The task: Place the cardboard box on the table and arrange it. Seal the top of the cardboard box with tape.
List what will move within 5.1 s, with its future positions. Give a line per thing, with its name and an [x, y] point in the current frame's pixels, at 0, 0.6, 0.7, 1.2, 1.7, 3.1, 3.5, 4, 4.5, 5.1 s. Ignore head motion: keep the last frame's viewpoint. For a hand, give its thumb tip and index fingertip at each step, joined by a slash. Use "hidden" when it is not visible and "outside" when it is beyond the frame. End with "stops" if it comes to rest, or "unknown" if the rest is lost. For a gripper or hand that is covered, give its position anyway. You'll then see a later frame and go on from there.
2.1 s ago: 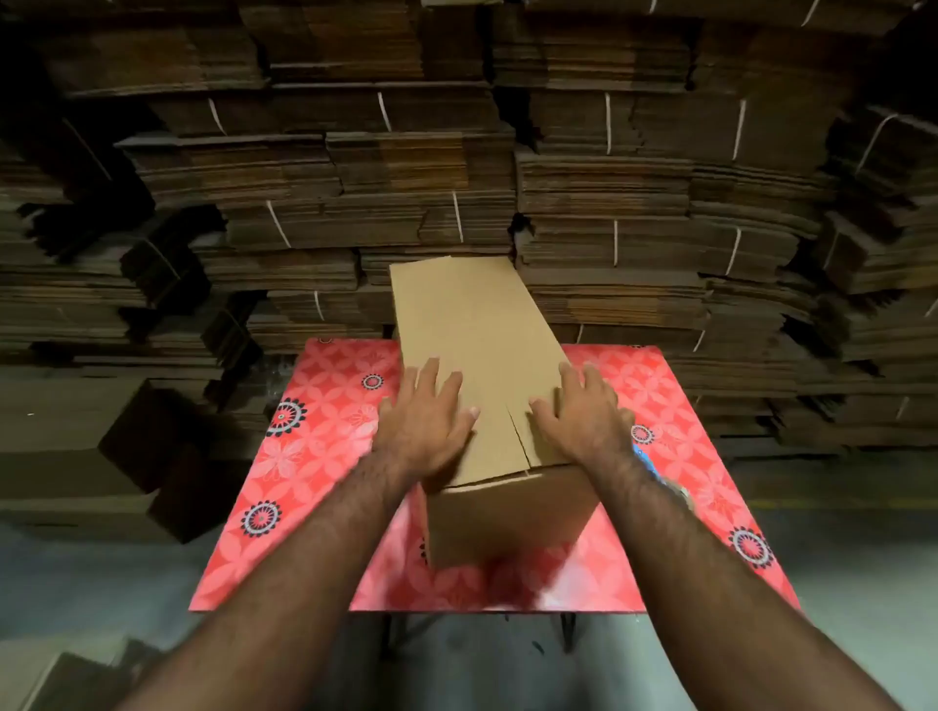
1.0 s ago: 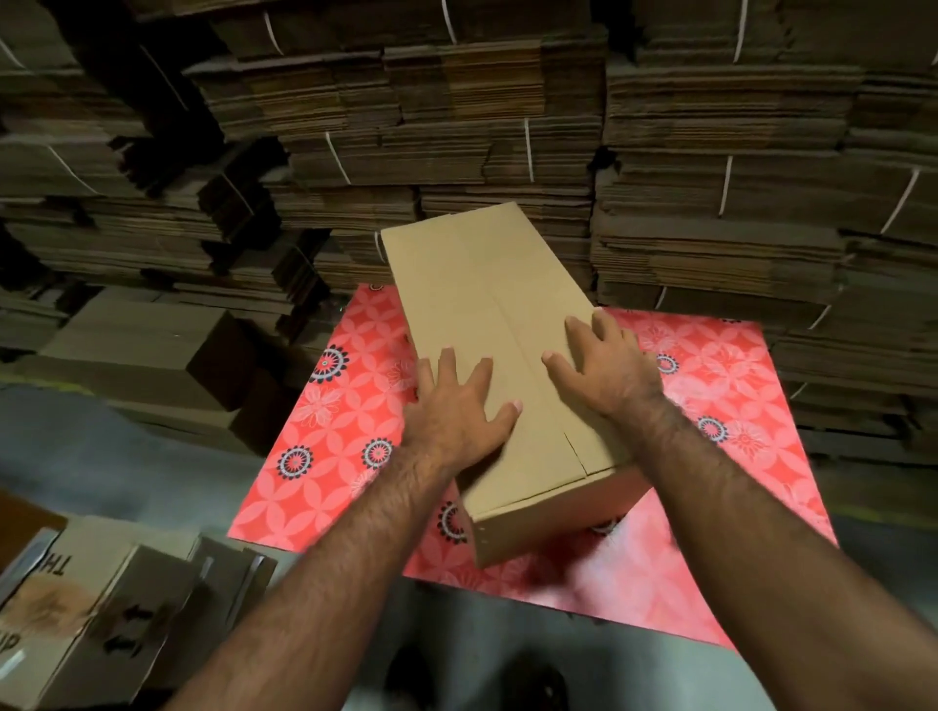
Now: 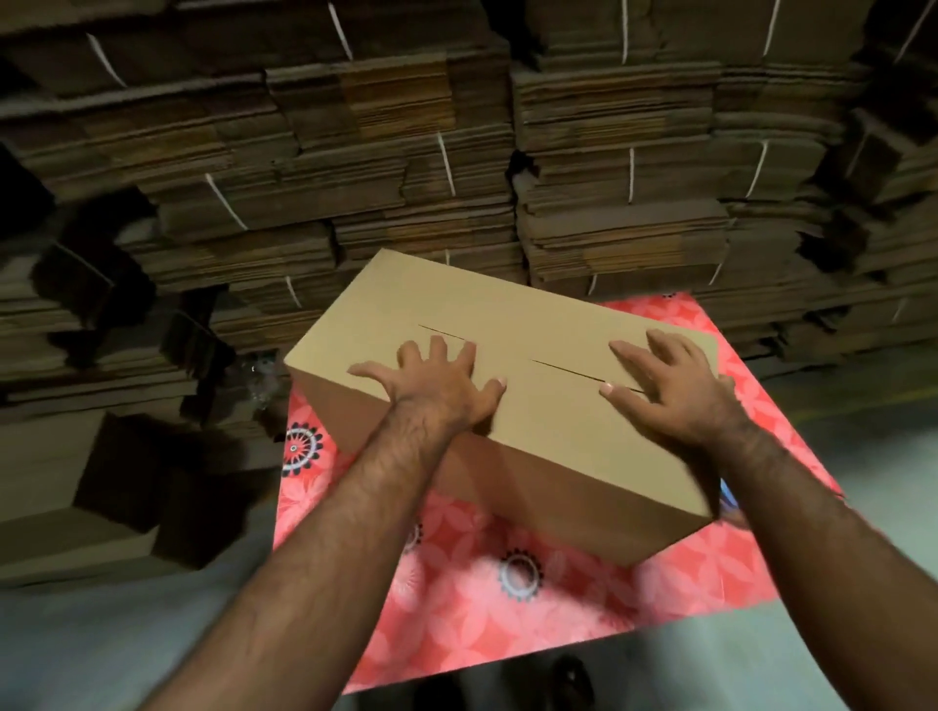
brown cardboard box: [506, 396] [501, 388] [500, 395] [542, 407] [535, 402] [531, 417] stops
blue tape dispenser with tape roll: [730, 501] [730, 501] [730, 501] [730, 501] [730, 501] [730, 501] [750, 467] [778, 459] [891, 271] [456, 295]
left hand: [501, 375]/[469, 342] [374, 346]/[339, 330] [375, 365]/[333, 354] [407, 424]/[382, 388] [422, 418]/[406, 385] [761, 487]/[750, 460] [766, 529]/[747, 521] [798, 506]/[776, 498] [795, 251]/[783, 276] [415, 282]/[425, 279]
right hand: [607, 386]/[621, 340] [619, 362]/[645, 334] [621, 350]/[640, 319] [525, 400]/[532, 354] [572, 383]/[577, 341] [796, 464]/[782, 452] [743, 493]/[749, 482] [784, 486]/[801, 444] [874, 311]/[867, 252] [467, 357]/[463, 282]

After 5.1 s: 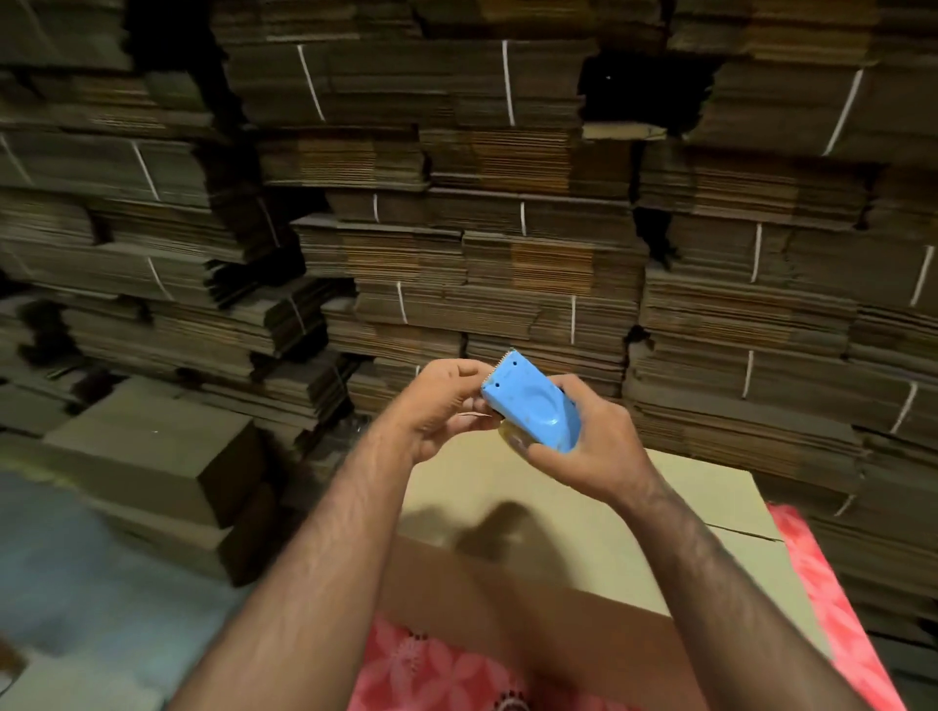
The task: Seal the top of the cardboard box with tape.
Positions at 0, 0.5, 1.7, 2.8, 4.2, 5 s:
blue tape dispenser with tape roll: [531, 403] [517, 403] [537, 395] [490, 425] [481, 451] [486, 457]
left hand: [505, 384]/[512, 385] [490, 375]/[488, 379] [478, 371]/[472, 376] [389, 421]/[385, 425] [415, 432]/[423, 443] [423, 463]/[425, 428]
right hand: [522, 448]/[537, 395] [510, 434]/[535, 390] [536, 426]/[536, 367] [475, 439]/[469, 398] [463, 463]/[462, 426] [473, 455]/[452, 424]

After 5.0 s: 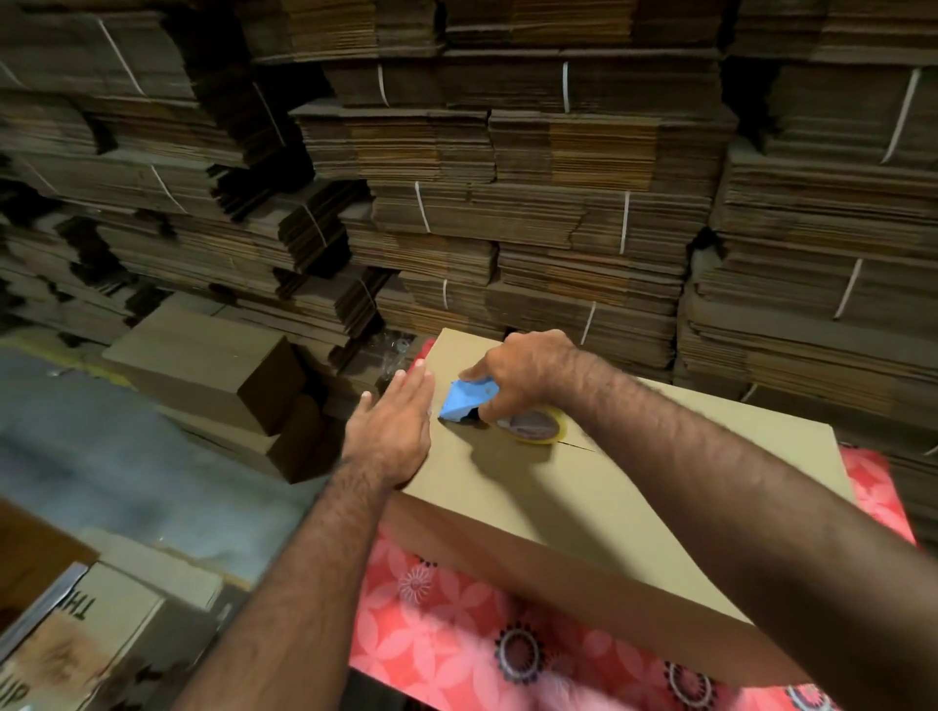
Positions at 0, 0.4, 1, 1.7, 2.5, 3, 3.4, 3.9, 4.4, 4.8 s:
blue tape dispenser with tape roll: [491, 406] [564, 420] [554, 438] [557, 454] [667, 505] [698, 507] [784, 534] outside outside [935, 582]
left hand: [423, 406]/[427, 366] [424, 405]/[431, 365] [442, 405]/[426, 362] [485, 546]/[482, 402] [493, 542]/[484, 405] [628, 622]/[611, 453] [620, 616]/[608, 454] [625, 614]/[611, 454] [758, 682]/[734, 497] [742, 652]/[718, 471]
right hand: [475, 404]/[454, 365] [549, 423]/[516, 374] [552, 436]/[523, 389] [559, 449]/[535, 400] [654, 502]/[626, 437] [657, 502]/[633, 438] [742, 523]/[691, 452] [935, 611]/[866, 519] [899, 591]/[839, 505] [864, 557]/[814, 480]

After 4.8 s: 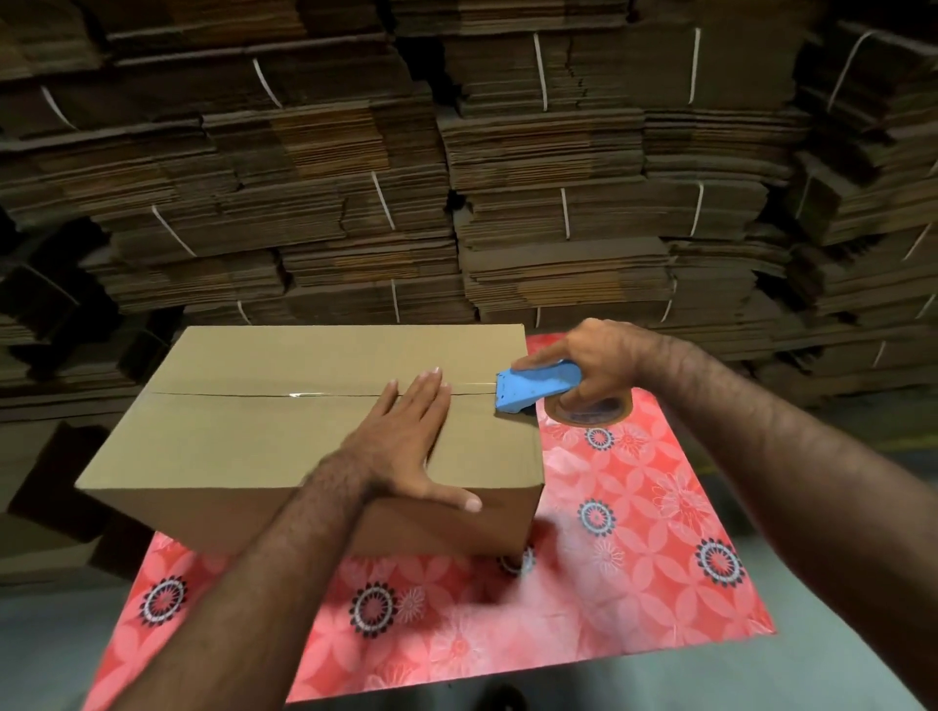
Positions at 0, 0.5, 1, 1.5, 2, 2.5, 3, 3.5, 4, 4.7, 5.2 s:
blue tape dispenser with tape roll: [554, 390] [574, 385] [612, 405] [591, 407] [554, 421] [592, 472] [591, 501] stops
left hand: [477, 502]/[449, 377] [528, 494]/[486, 375] [526, 494]/[486, 376] [518, 417]/[528, 387] [512, 422]/[523, 389] [534, 419]/[525, 390] [516, 411]/[521, 376] [463, 423]/[466, 391] [439, 422]/[437, 382] [361, 423]/[358, 386] [357, 424]/[358, 388]
right hand: [549, 397]/[512, 357] [577, 398]/[531, 353] [613, 418]/[575, 370] [582, 421]/[562, 372] [550, 447]/[558, 414] [577, 504]/[587, 456] [606, 402]/[603, 386] [505, 401]/[527, 372] [488, 410]/[515, 378] [438, 417]/[473, 376] [467, 418]/[490, 375]

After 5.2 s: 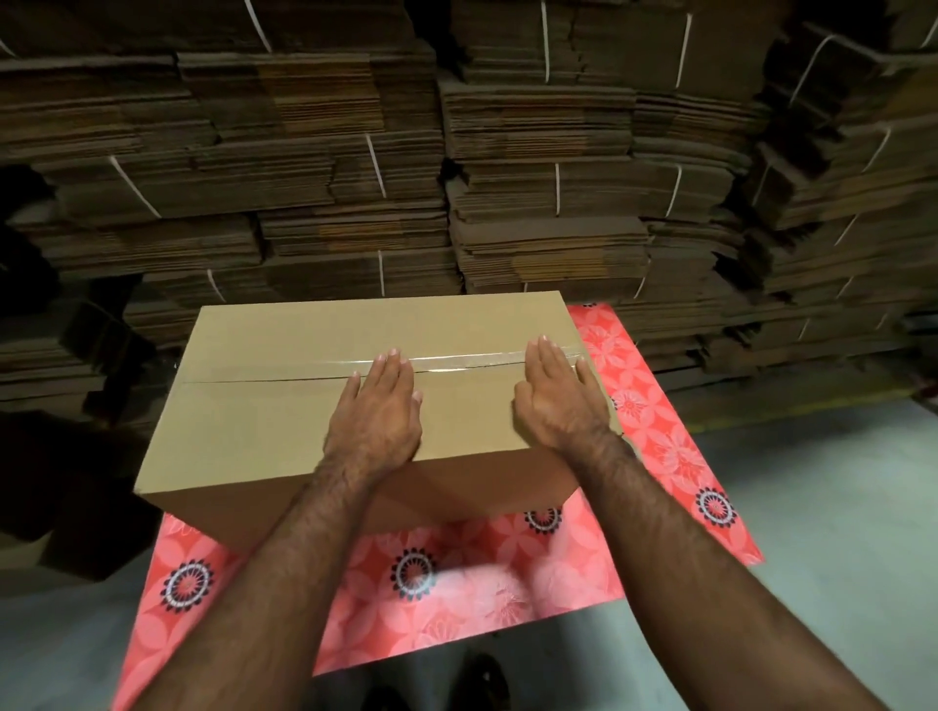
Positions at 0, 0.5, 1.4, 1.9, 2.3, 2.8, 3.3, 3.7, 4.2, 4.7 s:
left hand: [413, 391]/[404, 356] [477, 391]/[472, 353] [349, 401]/[335, 363] [197, 404]/[183, 368] [186, 404]/[178, 369] [192, 408]/[184, 373] [216, 420]/[192, 376] [217, 425]/[204, 388] [267, 412]/[240, 382] [328, 469]/[319, 433]
right hand: [520, 383]/[533, 342] [517, 387]/[519, 345] [472, 386]/[491, 348] [449, 381]/[472, 342] [243, 412]/[257, 363] [403, 389]/[414, 346] [473, 376]/[490, 334] [540, 382]/[559, 342] [457, 373]/[474, 328] [402, 332]/[430, 290]

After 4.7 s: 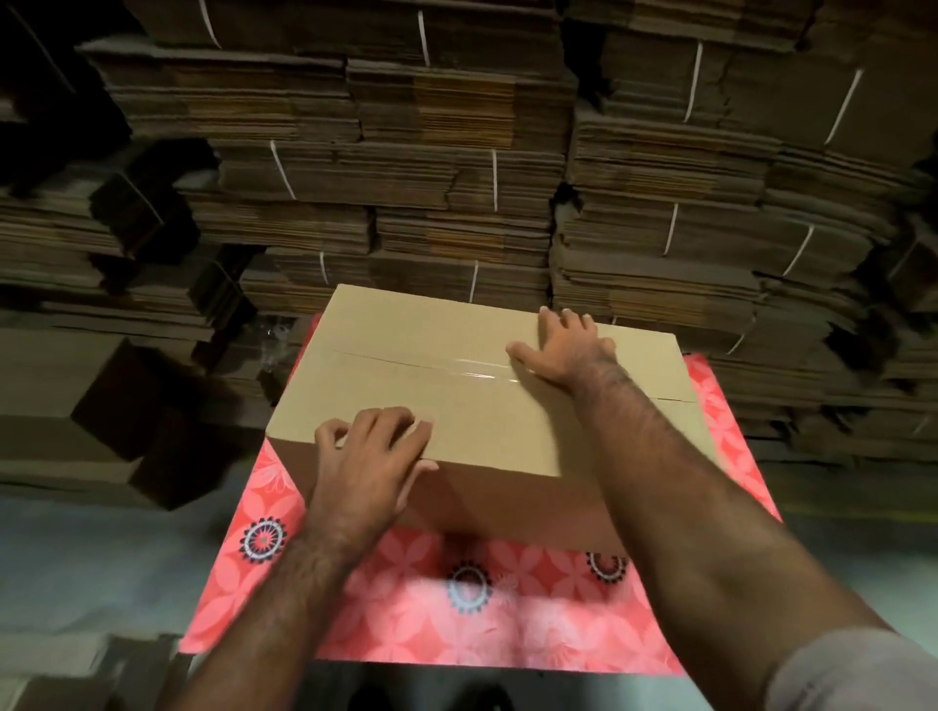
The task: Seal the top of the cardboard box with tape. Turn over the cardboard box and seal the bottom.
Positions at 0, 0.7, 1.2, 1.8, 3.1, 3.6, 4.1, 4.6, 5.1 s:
brown cardboard box: [495, 410] [487, 417] [513, 415] [514, 413] [513, 448] stops
blue tape dispenser with tape roll: [708, 528] [708, 528] [708, 528] [696, 506] outside [926, 706] [785, 643] [716, 553] [660, 528]
left hand: [428, 466]/[425, 429] [525, 434]/[427, 400] [501, 386]/[455, 351] [494, 449]/[454, 400] [634, 581]/[658, 639] [674, 511]/[697, 512] [569, 470]/[560, 412] [555, 400]/[541, 408] [507, 397]/[490, 403]
right hand: [512, 347]/[543, 310] [582, 381]/[600, 339] [581, 481]/[608, 426] [665, 530]/[699, 511] outside/[694, 617] [751, 617]/[768, 499] [681, 572]/[669, 455] [643, 526]/[654, 421] [615, 511]/[621, 417]

